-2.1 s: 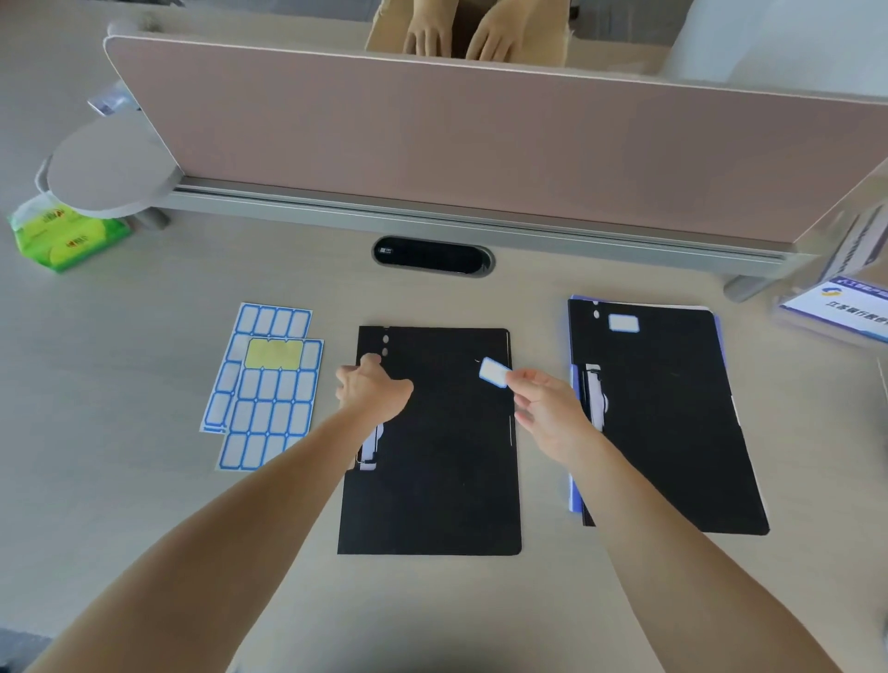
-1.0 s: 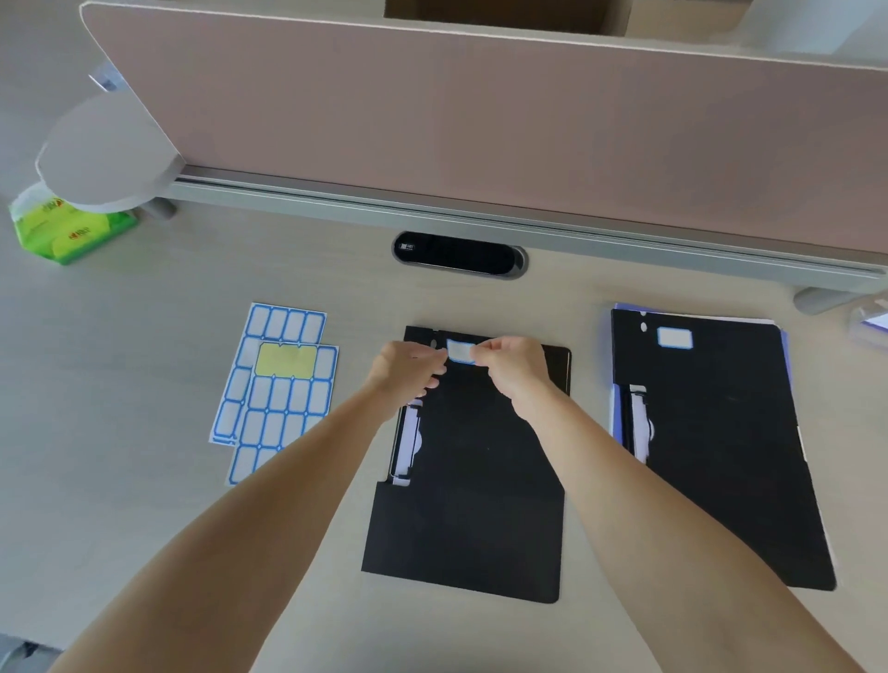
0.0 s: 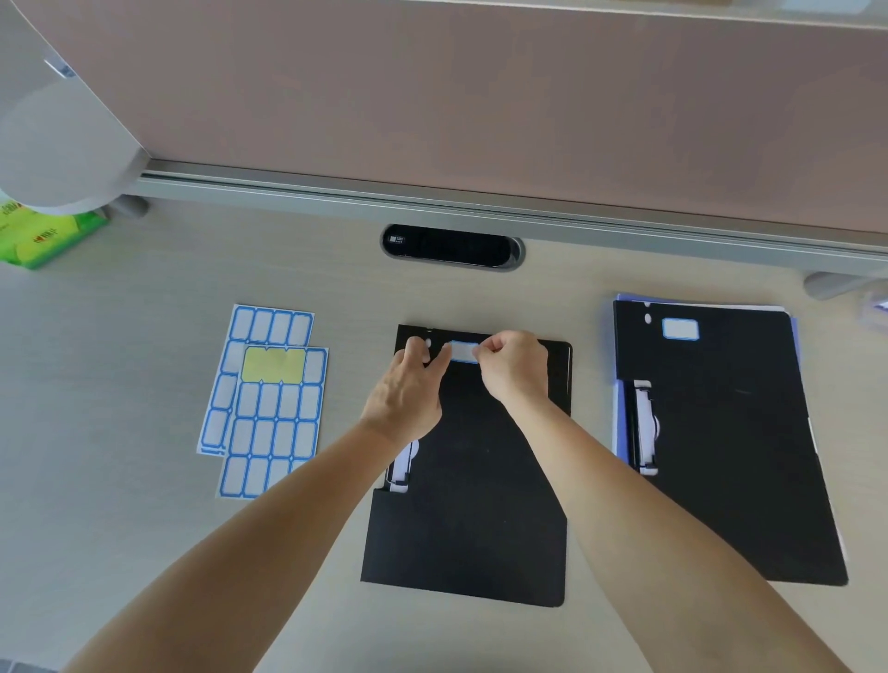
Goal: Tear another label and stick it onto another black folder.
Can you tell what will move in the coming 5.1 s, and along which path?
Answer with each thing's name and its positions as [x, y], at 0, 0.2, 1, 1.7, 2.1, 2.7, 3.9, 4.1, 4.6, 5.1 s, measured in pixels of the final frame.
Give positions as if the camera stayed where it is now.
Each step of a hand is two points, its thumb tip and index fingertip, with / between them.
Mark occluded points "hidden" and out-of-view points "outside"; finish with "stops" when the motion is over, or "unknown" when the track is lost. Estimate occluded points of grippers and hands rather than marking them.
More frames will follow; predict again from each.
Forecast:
left hand: [423, 386]/[442, 342] [426, 388]/[444, 343] [453, 394]/[455, 349] [464, 404]/[449, 346] [450, 382]/[455, 331] [449, 377]/[453, 333] [439, 388]/[449, 337] [436, 380]/[447, 336] [444, 400]/[453, 352] [416, 382]/[394, 354]
right hand: [480, 346]/[479, 353] [481, 345]/[480, 351] [499, 384]/[469, 344] [464, 394]/[466, 348] [468, 385]/[468, 346] [471, 375]/[474, 339] [449, 389]/[467, 333] [457, 387]/[482, 338] [466, 408]/[467, 354] [515, 391]/[548, 365]

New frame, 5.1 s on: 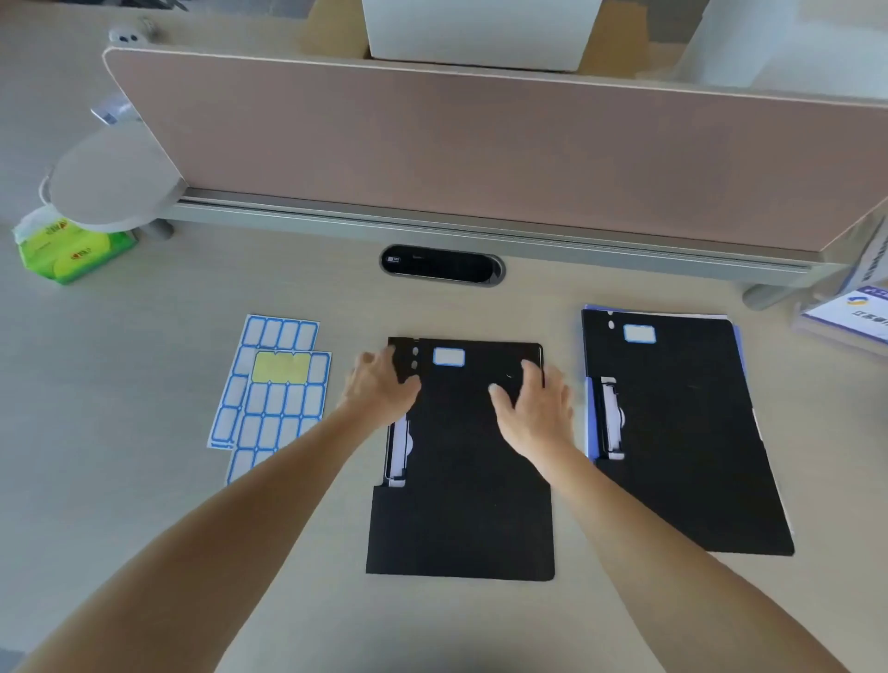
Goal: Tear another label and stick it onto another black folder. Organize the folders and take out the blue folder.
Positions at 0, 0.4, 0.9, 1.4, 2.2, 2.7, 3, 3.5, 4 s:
black clip folder: [463, 455] [462, 459] [418, 456] [564, 482] [690, 425] [664, 421] [662, 433] [604, 431] [532, 422]
black clip folder: [679, 427] [679, 427] [679, 427] [679, 427] [679, 427] hidden hidden hidden [559, 562]
blue folder: [591, 416] [591, 416] [591, 416] [591, 416] [591, 416] [591, 416] [591, 416] [728, 443] [742, 407]
left hand: [410, 378]/[391, 355] [407, 408]/[401, 413] [354, 398]/[349, 393] [483, 421]/[472, 424] [623, 383]/[648, 390] [598, 403]/[605, 374] [617, 382]/[606, 403] [544, 381]/[541, 396] [469, 382]/[474, 398]
right hand: [497, 386]/[527, 366] [521, 399]/[539, 428] [484, 410]/[494, 403] [656, 454]/[662, 495] [756, 394]/[773, 406] [728, 385]/[750, 405] [742, 387]/[739, 409] [724, 405]/[738, 435] [806, 357]/[802, 378]

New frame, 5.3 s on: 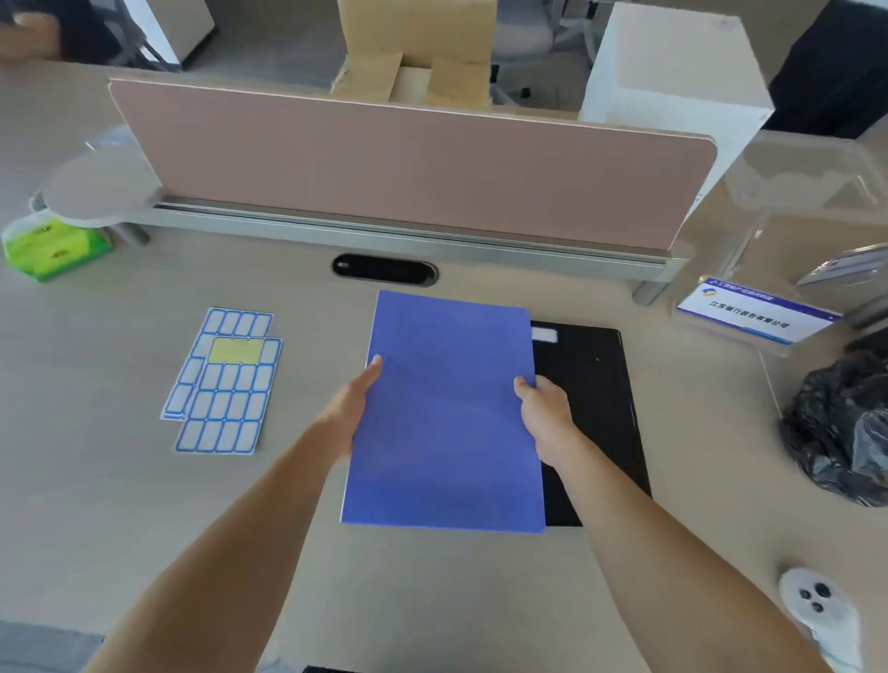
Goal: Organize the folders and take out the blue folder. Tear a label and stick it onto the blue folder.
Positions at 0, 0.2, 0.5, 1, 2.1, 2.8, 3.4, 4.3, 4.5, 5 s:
blue folder: [448, 409] [384, 430] [378, 426] [421, 399] [400, 377] stops
left hand: [385, 360]/[404, 384] [334, 402]/[340, 411] [332, 401]/[331, 409] [373, 376]/[358, 382] [238, 369]/[233, 348] [236, 369]/[238, 343] [231, 349]/[229, 329] [234, 335]/[222, 348] [237, 336]/[220, 346] [240, 349]/[250, 339]
right hand: [518, 379]/[506, 383] [458, 401]/[450, 410] [486, 415]/[488, 404] [485, 382]/[492, 387] [280, 356]/[298, 349] [272, 340]/[278, 337] [264, 339]/[261, 340] [243, 335]/[242, 334] [243, 337]/[244, 335] [250, 338]/[252, 341]

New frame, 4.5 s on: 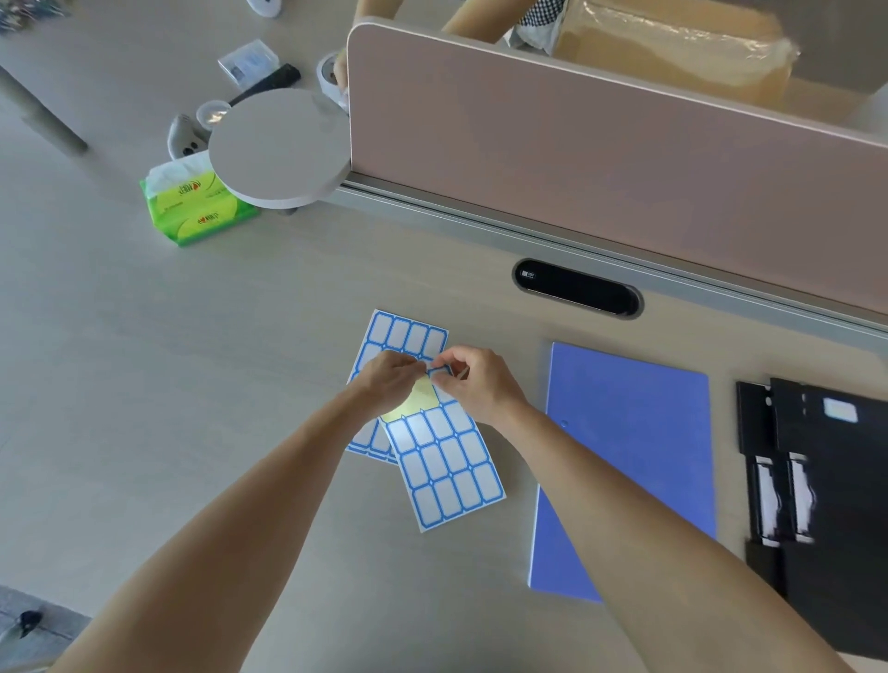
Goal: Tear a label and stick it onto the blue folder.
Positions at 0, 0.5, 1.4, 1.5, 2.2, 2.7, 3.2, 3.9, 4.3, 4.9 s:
label sheet with exposed yellow backing: [438, 447] [432, 448] [446, 452] [444, 452] [473, 445] [482, 444] [487, 447] [498, 445] [498, 440] [491, 440]
left hand: [420, 365]/[407, 380] [426, 384]/[433, 368] [436, 376]/[439, 387] [436, 377]/[440, 387] [451, 384]/[451, 385] [460, 388]/[455, 391] [452, 384]/[451, 386] [463, 377]/[459, 379] [465, 380]/[463, 382] [468, 388]/[466, 387]
right hand: [435, 373]/[433, 368] [440, 373]/[439, 375] [449, 375]/[443, 371] [447, 376]/[445, 378] [446, 352]/[465, 383] [461, 364]/[471, 390] [470, 368]/[481, 388] [469, 367]/[460, 368] [463, 365]/[461, 370] [470, 375]/[464, 380]

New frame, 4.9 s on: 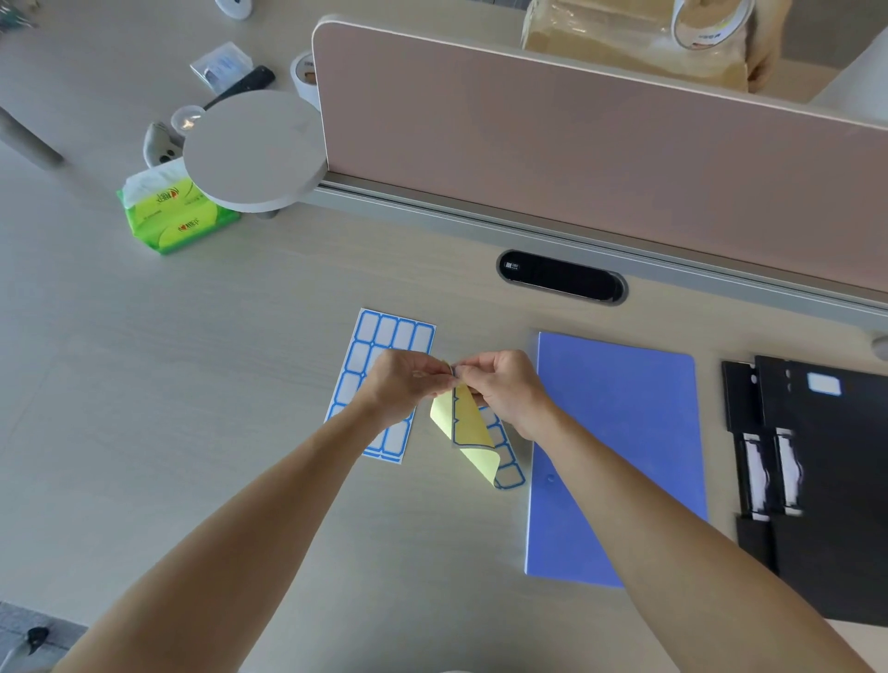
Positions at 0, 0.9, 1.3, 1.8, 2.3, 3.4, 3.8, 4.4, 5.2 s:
label sheet with exposed yellow backing: [480, 432] [481, 436] [484, 422] [436, 405] stops
plain white label: hidden [459, 377] [463, 365] [488, 353] [471, 394] [559, 483] [609, 420] [580, 351] [576, 354]
left hand: [455, 382]/[453, 381] [459, 382]/[452, 387] [433, 384]/[430, 388] [364, 370]/[355, 368] [462, 373]/[465, 394] [541, 488]/[557, 469] [587, 419]/[585, 397] [547, 357]/[542, 340] [565, 398]/[556, 360]
right hand: [457, 368]/[451, 374] [462, 371]/[461, 382] [478, 359]/[468, 367] [509, 349]/[500, 354] [482, 392]/[479, 395] [577, 476]/[582, 485] [633, 423]/[627, 432] [596, 351]/[595, 363] [594, 350]/[588, 361]

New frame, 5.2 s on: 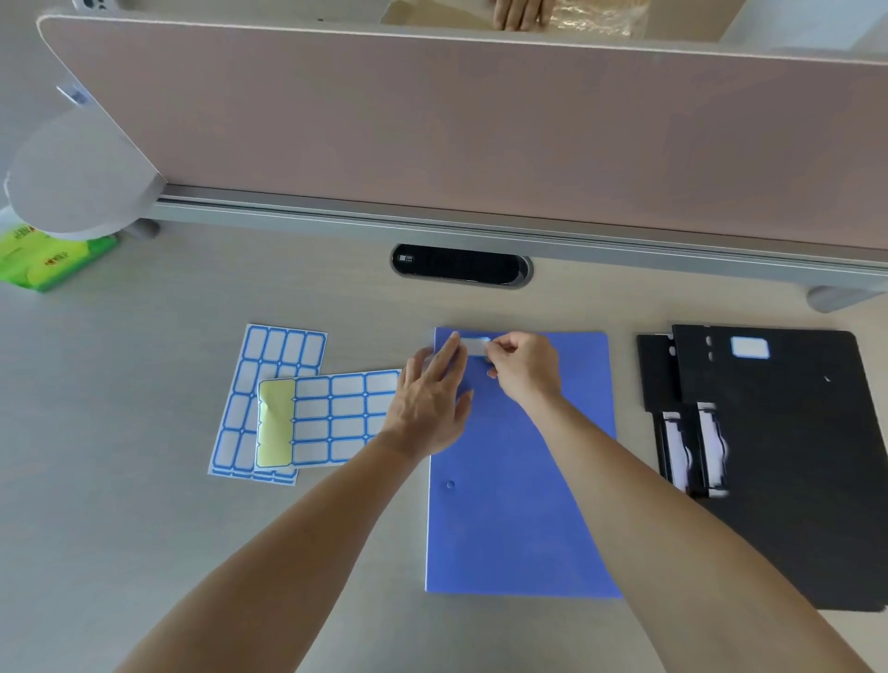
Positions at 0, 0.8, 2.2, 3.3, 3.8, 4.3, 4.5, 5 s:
left hand: [465, 396]/[457, 356] [468, 392]/[461, 346] [471, 394]/[476, 344] [488, 401]/[475, 344] [484, 412]/[466, 345] [481, 415]/[465, 355] [492, 422]/[466, 357] [436, 401]/[421, 384]
right hand: [492, 341]/[488, 353] [497, 347]/[492, 361] [506, 400]/[494, 345] [499, 401]/[486, 341] [490, 405]/[475, 343] [492, 408]/[476, 348] [501, 408]/[478, 347] [604, 405]/[618, 392]

